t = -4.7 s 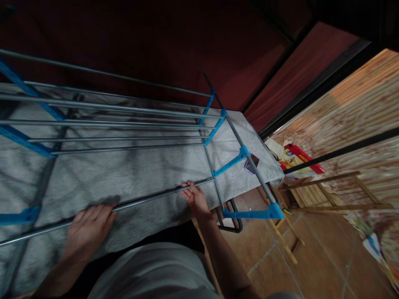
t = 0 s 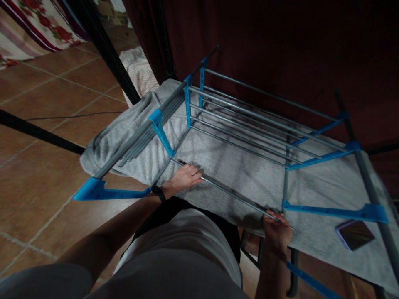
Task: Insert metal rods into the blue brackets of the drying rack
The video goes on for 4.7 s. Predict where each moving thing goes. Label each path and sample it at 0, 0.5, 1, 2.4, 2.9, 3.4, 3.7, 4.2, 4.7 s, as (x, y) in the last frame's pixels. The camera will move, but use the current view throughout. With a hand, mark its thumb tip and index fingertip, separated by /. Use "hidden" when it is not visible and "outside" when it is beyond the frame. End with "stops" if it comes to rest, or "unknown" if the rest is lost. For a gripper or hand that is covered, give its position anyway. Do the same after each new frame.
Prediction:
gray metal rod: (223, 188) (224, 187) (222, 186) (237, 179) (239, 182) (222, 178) (212, 176) (206, 175) (206, 175)
right hand: (278, 217)/(284, 218) (279, 215)/(283, 219) (276, 212)/(280, 215) (301, 196)/(299, 193) (306, 199)/(307, 196) (286, 197)/(286, 198) (273, 197)/(274, 196) stops

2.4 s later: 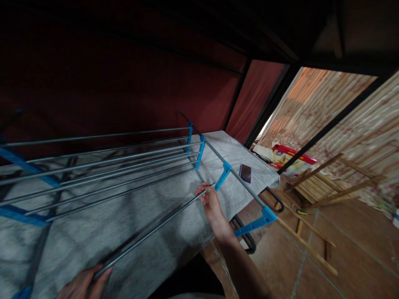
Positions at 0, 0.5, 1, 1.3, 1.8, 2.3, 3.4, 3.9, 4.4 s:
gray metal rod: (156, 227) (159, 227) (146, 239) (133, 251) (125, 257) (126, 257) (151, 246) (159, 244) (159, 243)
right hand: (206, 188)/(205, 187) (209, 188)/(208, 185) (205, 195)/(206, 195) (201, 203)/(202, 200) stops

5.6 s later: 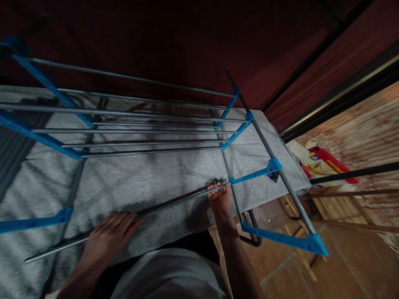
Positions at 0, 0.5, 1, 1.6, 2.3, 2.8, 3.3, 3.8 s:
gray metal rod: (145, 213) (145, 211) (156, 201) (210, 132) (167, 185) (173, 192) (181, 154) (183, 163)
left hand: (135, 223)/(136, 220) (132, 224)/(138, 219) (146, 214)/(143, 209) (134, 214)/(139, 204) (139, 216)/(149, 205) (141, 199)/(155, 189) (132, 192)/(134, 178) (162, 201)/(166, 183)
right hand: (225, 180)/(220, 186) (213, 182)/(214, 181) (179, 187)/(178, 184) (194, 152)/(191, 134) (167, 190)/(157, 185) (173, 195)/(165, 192) (180, 171)/(180, 171) (184, 151)/(185, 151)

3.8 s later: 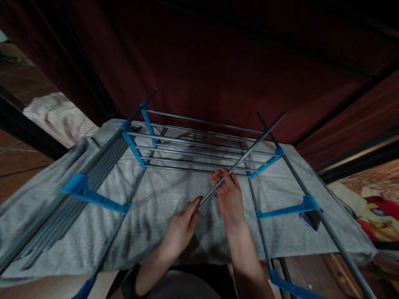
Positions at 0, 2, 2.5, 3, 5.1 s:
gray metal rod: (219, 183) (181, 212) (175, 218) (172, 224) (197, 224)
right hand: (224, 172)/(223, 173) (254, 190)/(255, 193) (250, 198)/(252, 206) (254, 214)/(255, 222) (266, 226)/(272, 229)

